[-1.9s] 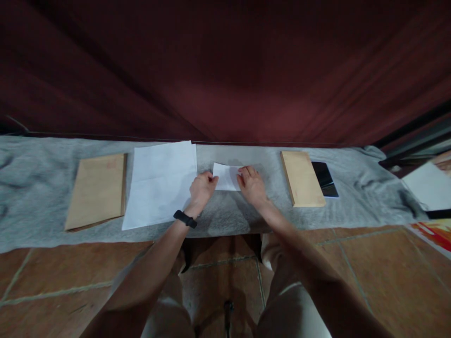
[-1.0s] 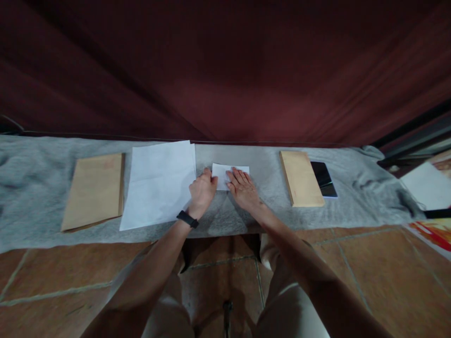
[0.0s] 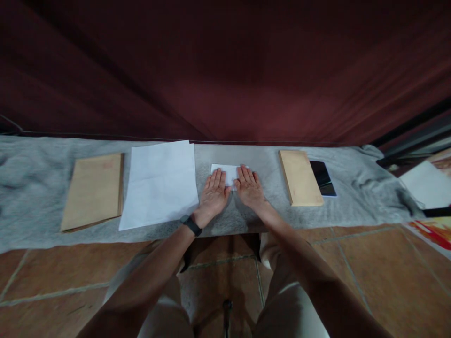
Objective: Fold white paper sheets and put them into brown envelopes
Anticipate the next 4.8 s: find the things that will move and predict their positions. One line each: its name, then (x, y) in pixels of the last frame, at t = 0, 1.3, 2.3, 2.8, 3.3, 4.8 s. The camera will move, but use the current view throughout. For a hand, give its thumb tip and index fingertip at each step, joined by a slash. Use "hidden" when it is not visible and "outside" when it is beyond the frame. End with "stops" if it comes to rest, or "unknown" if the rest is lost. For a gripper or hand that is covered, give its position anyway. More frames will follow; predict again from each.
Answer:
right hand: (236, 181)/(239, 169) (228, 182)/(228, 170) (228, 182)/(229, 171) (228, 183)/(229, 171) (229, 183)/(229, 171) (236, 182)/(235, 170)

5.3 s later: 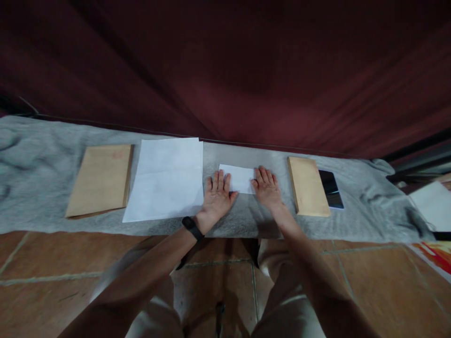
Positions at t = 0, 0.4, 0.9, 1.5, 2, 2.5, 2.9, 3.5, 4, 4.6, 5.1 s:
small folded white paper: (237, 180) (237, 180) (237, 180) (237, 179) (237, 179) (239, 171) (238, 178) (236, 188) stops
left hand: (235, 193)/(228, 176) (234, 192)/(228, 176) (232, 191)/(224, 174) (232, 190)/(222, 174) (232, 191)/(224, 174) (228, 178)/(216, 156) (225, 186)/(231, 183) (230, 202)/(237, 194) (241, 196)/(234, 179) (236, 196)/(225, 178) (233, 195)/(224, 178)
right hand: (254, 181)/(256, 170) (239, 189)/(237, 176) (249, 185)/(252, 172) (254, 180)/(256, 176) (254, 180)/(253, 178) (253, 175)/(251, 173) (255, 182)/(249, 182) (237, 188)/(231, 180) (237, 195)/(235, 179) (246, 192)/(252, 178) (247, 191)/(249, 176)

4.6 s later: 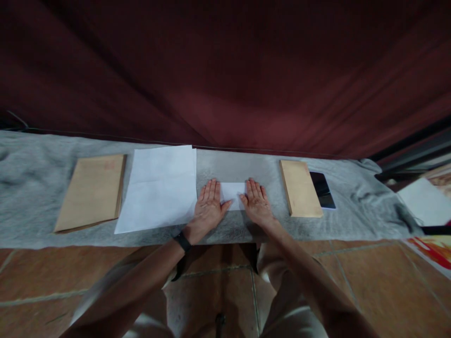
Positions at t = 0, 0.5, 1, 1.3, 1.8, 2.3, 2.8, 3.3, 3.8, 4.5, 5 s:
left hand: (230, 202)/(219, 184) (227, 200)/(218, 184) (232, 203)/(231, 187) (238, 206)/(233, 188) (231, 205)/(224, 187) (226, 201)/(219, 184) (233, 204)/(233, 188) (231, 202)/(225, 186) (228, 201)/(222, 184) (225, 194)/(217, 173) (220, 187)/(207, 170)
right hand: (241, 196)/(246, 183) (241, 196)/(242, 181) (235, 204)/(231, 188) (236, 202)/(234, 187) (242, 199)/(245, 184) (246, 197)/(249, 183) (237, 199)/(234, 186) (241, 197)/(242, 183) (245, 190)/(245, 182) (246, 187)/(251, 186) (245, 197)/(247, 196)

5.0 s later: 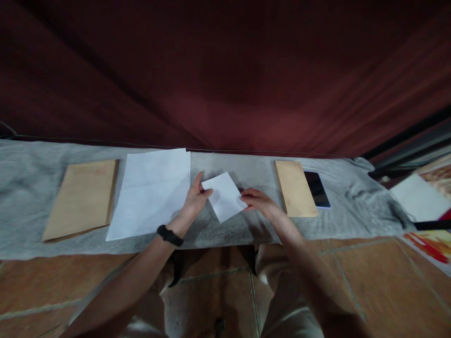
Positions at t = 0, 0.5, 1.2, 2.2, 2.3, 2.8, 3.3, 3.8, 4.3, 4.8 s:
left hand: (214, 189)/(201, 173) (236, 208)/(233, 190) (225, 207)/(219, 189) (218, 194)/(218, 186) (217, 196)/(218, 187) (217, 196)/(213, 181) (228, 193)/(223, 179) (230, 203)/(231, 188) (239, 225)/(238, 205) (239, 237)/(239, 216)
right hand: (239, 199)/(242, 198) (237, 197)/(238, 200) (236, 199)/(238, 202) (237, 192)/(238, 179) (236, 192)/(238, 181) (234, 197)/(233, 201) (236, 199)/(234, 205) (238, 195)/(234, 201) (238, 191)/(236, 195) (236, 192)/(235, 193)

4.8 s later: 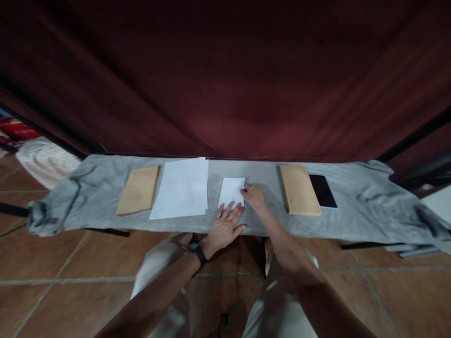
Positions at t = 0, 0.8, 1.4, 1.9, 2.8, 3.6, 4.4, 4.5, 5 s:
left hand: (244, 227)/(245, 210) (223, 187)/(223, 185) (220, 194)/(222, 192) (218, 197)/(217, 192) (236, 201)/(234, 189) (232, 203)/(231, 190) (229, 205)/(230, 191) (228, 204)/(228, 191) (226, 203)/(223, 191)
right hand: (243, 191)/(244, 192) (239, 186)/(234, 187) (234, 194)/(230, 186) (235, 203)/(237, 191) (242, 203)/(240, 191) (239, 201)/(239, 189) (236, 204)/(236, 192) (238, 203)/(239, 191) (247, 202)/(250, 190)

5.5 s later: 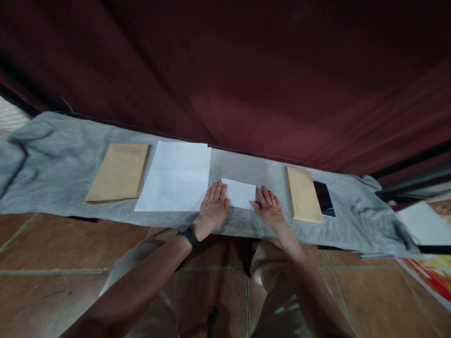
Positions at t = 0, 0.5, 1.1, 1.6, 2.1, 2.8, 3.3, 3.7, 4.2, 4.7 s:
small folded white paper: (238, 194) (238, 194) (238, 192) (246, 182) (239, 195) stops
left hand: (226, 200)/(224, 186) (224, 197)/(223, 184) (224, 191)/(221, 174) (233, 191)/(228, 178) (221, 192)/(223, 172) (243, 200)/(241, 185) (238, 204)/(235, 187) (233, 208)/(233, 192) (231, 205)/(235, 194) (235, 205)/(238, 192)
right hand: (253, 204)/(258, 190) (243, 205)/(245, 189) (235, 206)/(236, 192) (253, 186)/(249, 183) unknown

